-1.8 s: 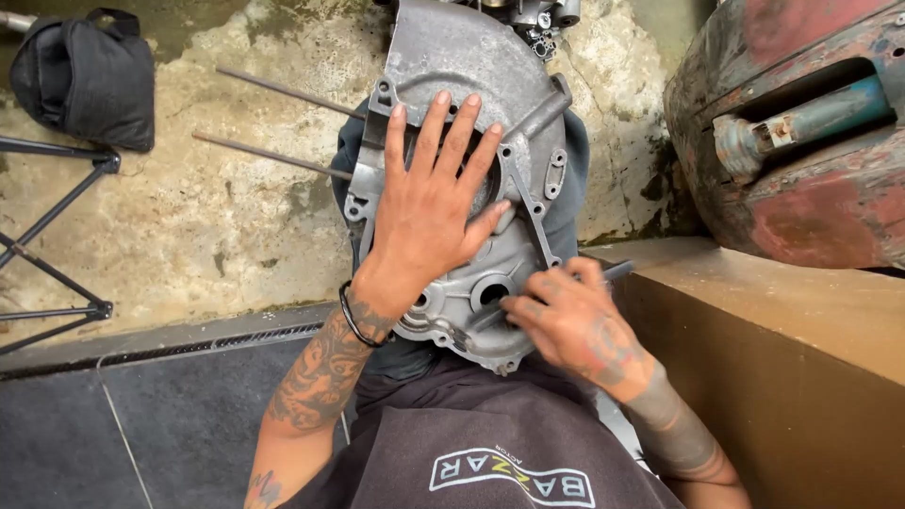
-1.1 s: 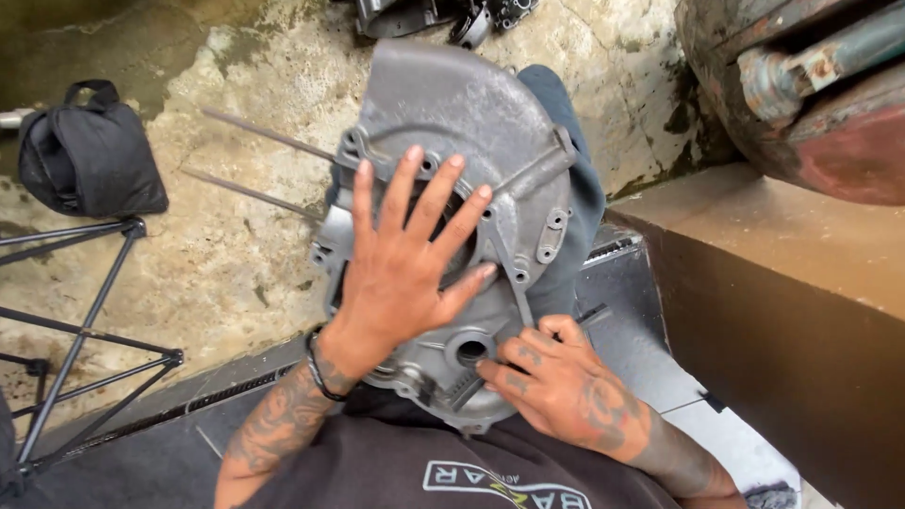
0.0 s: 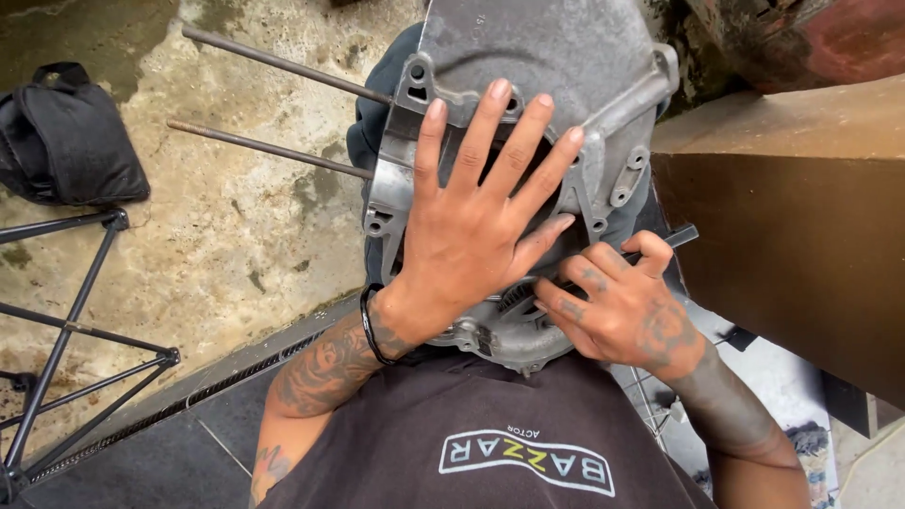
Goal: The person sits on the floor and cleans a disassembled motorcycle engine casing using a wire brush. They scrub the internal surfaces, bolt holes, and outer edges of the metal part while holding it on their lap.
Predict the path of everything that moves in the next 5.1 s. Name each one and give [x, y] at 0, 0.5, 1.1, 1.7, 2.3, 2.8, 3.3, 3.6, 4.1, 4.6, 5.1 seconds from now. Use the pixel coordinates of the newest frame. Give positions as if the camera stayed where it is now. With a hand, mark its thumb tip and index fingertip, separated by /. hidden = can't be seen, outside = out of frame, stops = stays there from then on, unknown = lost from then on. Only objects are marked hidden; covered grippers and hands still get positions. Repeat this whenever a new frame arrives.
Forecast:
grey metal engine casing half with two long studs: [498, 173] [492, 167] [436, 153] [424, 119] [435, 146] [428, 168] [488, 132] [509, 117] [492, 123] [474, 123] [468, 123]
dark grey wire brush: [594, 271] [586, 275] [628, 91] outside outside outside [670, 16] [656, 42] [633, 27] outside outside
left hand: [579, 211]/[581, 134] [561, 198]/[561, 129] [446, 144]/[423, 78] [325, 106]/[330, 23] [280, 169]/[293, 74] [323, 174]/[298, 115] [404, 127]/[384, 72] [427, 116]/[407, 60] [431, 192]/[414, 128] [408, 192]/[390, 131] [402, 189]/[392, 131]
right hand: [539, 290]/[541, 289] [541, 296]/[540, 283] [601, 112]/[603, 110] outside outside outside [645, 10]/[662, 3] [599, 52]/[622, 44] [571, 30]/[592, 27] outside outside

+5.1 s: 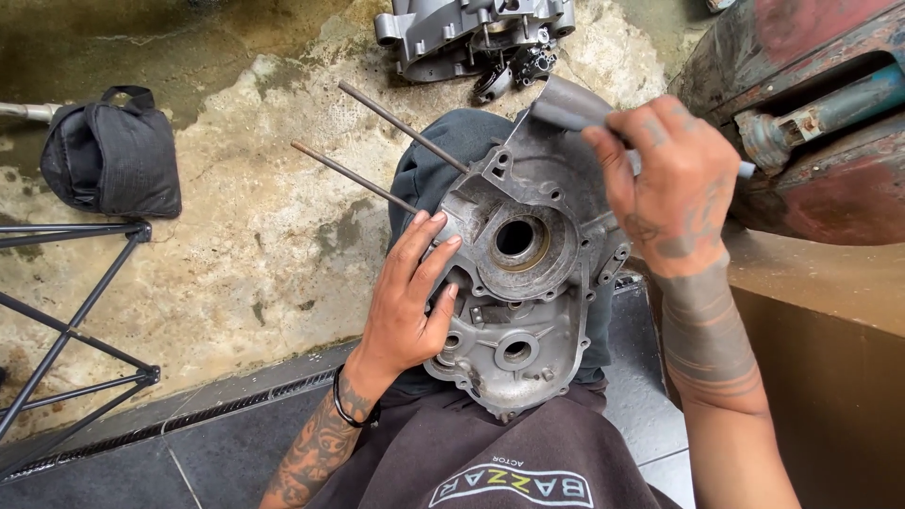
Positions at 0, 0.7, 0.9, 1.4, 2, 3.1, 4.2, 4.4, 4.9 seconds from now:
dark grey wire brush: [643, 141] [599, 185] [618, 177] [595, 239] [550, 262] [529, 287] [539, 291] [539, 277] [534, 281]
left hand: [453, 283]/[458, 239] [459, 286]/[441, 232] [459, 286]/[440, 234] [457, 288]/[410, 233] [468, 296]/[427, 241] stops
right hand: [580, 127]/[615, 129] [544, 180]/[580, 177] [552, 180]/[586, 175] [532, 234]/[567, 235] [530, 261]/[507, 238] [513, 285]/[497, 269] [510, 288]/[495, 270] [520, 277]/[499, 258] [510, 274]/[491, 262]

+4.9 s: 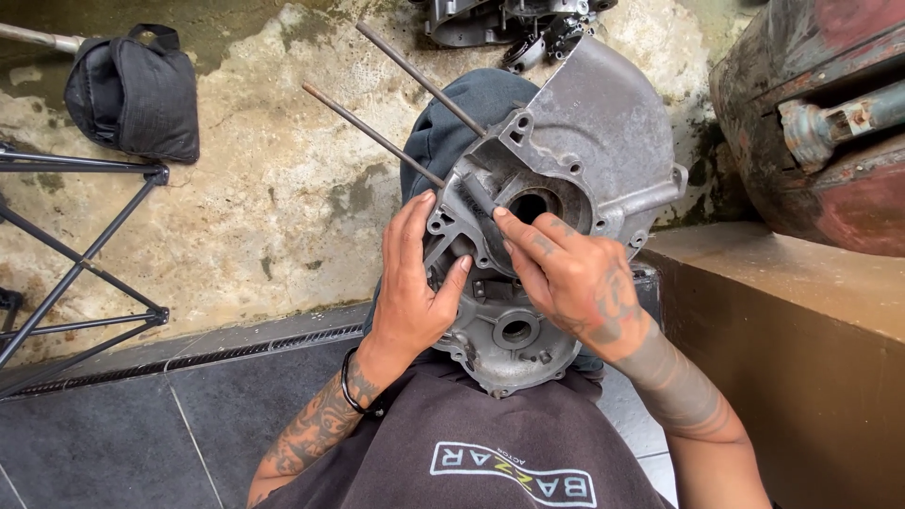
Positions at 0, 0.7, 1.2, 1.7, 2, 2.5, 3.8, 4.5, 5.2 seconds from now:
grey metal engine casing half with two long studs: [530, 215] [530, 214] [531, 216] [532, 218] [528, 221] [524, 220] [539, 216] [528, 222] [517, 229]
dark grey wire brush: [537, 247] [534, 249] [552, 244] [540, 246] [508, 207] [526, 222] [585, 276] [509, 337] [450, 331]
left hand: [465, 257]/[432, 195] [464, 256]/[431, 195] [465, 259]/[430, 197] [466, 261]/[431, 198] [464, 258]/[429, 194] [461, 257]/[430, 196] [465, 256]/[432, 200] [429, 281]/[405, 214] [433, 334]/[410, 263]
right hand: [513, 238]/[494, 223] [502, 237]/[486, 225] [562, 251]/[540, 221] [524, 238]/[502, 211] [510, 206]/[473, 173] [525, 221]/[488, 193] [587, 274]/[545, 252] [495, 354]/[487, 325] [443, 336]/[435, 314]

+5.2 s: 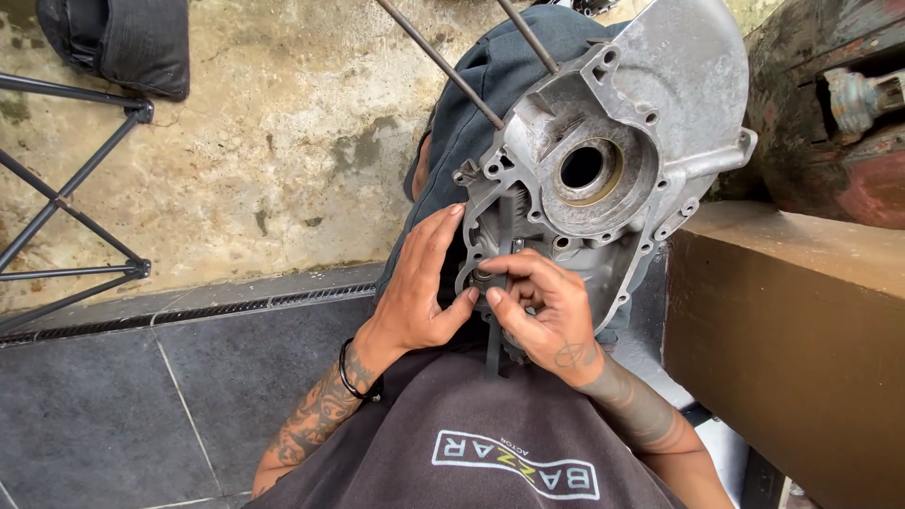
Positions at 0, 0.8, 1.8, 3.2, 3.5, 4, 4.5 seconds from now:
grey metal engine casing half with two long studs: [583, 177] [586, 171] [582, 171] [592, 172] [600, 168] stops
dark grey wire brush: [502, 283] [481, 312] [495, 277] [667, 232] [664, 231] [667, 228] [682, 238]
left hand: [478, 287]/[462, 208] [480, 292]/[464, 208] [485, 283]/[463, 198] [499, 257]/[468, 171] [515, 257]/[483, 161] [515, 231]/[492, 161] [516, 231]/[492, 161]
right hand: [493, 287]/[486, 265] [478, 295]/[468, 275] [495, 270]/[486, 247] [648, 247]/[635, 213] [666, 247]/[636, 215] [661, 237]/[647, 240] [658, 239]/[646, 235]

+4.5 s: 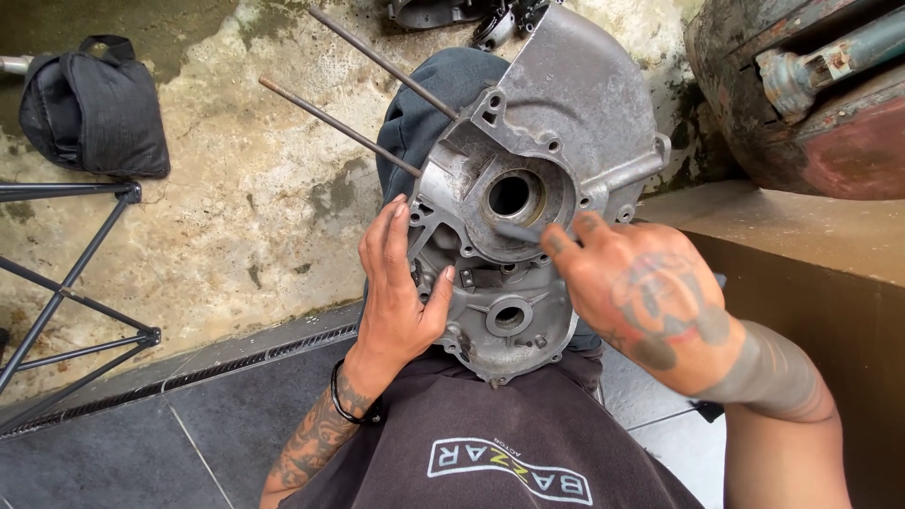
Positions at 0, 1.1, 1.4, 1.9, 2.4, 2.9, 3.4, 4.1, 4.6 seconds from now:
dark grey wire brush: [605, 253] [616, 227] [685, 208] [625, 316] [623, 332] [575, 312] [509, 304] [547, 322] [620, 286]
left hand: [450, 267]/[405, 210] [446, 267]/[403, 210] [445, 267]/[404, 210] [441, 266]/[404, 210] [443, 263]/[402, 207] [441, 259]/[402, 201] [393, 277]/[365, 209] [414, 268]/[395, 218] [417, 265]/[398, 215]
right hand: [582, 257]/[572, 254] [611, 232]/[575, 219] [636, 214]/[629, 199] [600, 320]/[594, 295] [605, 329]/[581, 317] [554, 324]/[523, 305] [504, 319]/[478, 298] [536, 341]/[503, 307] [592, 303]/[566, 293]

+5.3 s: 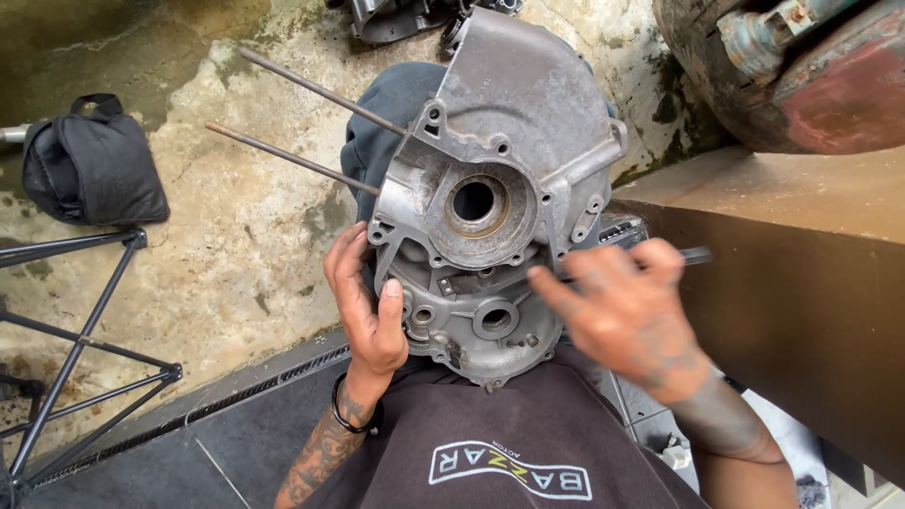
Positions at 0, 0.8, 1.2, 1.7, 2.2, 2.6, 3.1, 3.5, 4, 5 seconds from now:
dark grey wire brush: [601, 269] [463, 209] [457, 217] [478, 230] [479, 230] [492, 211] [485, 196] [478, 222] [474, 237] [499, 185]
right hand: [567, 281]/[542, 283] [445, 203]/[414, 182] [445, 214]/[413, 187] [462, 224]/[435, 209] [463, 225]/[437, 211] [474, 211]/[448, 193] [468, 201]/[430, 174] [457, 219]/[432, 193] [451, 222]/[425, 203] [484, 189]/[453, 168]

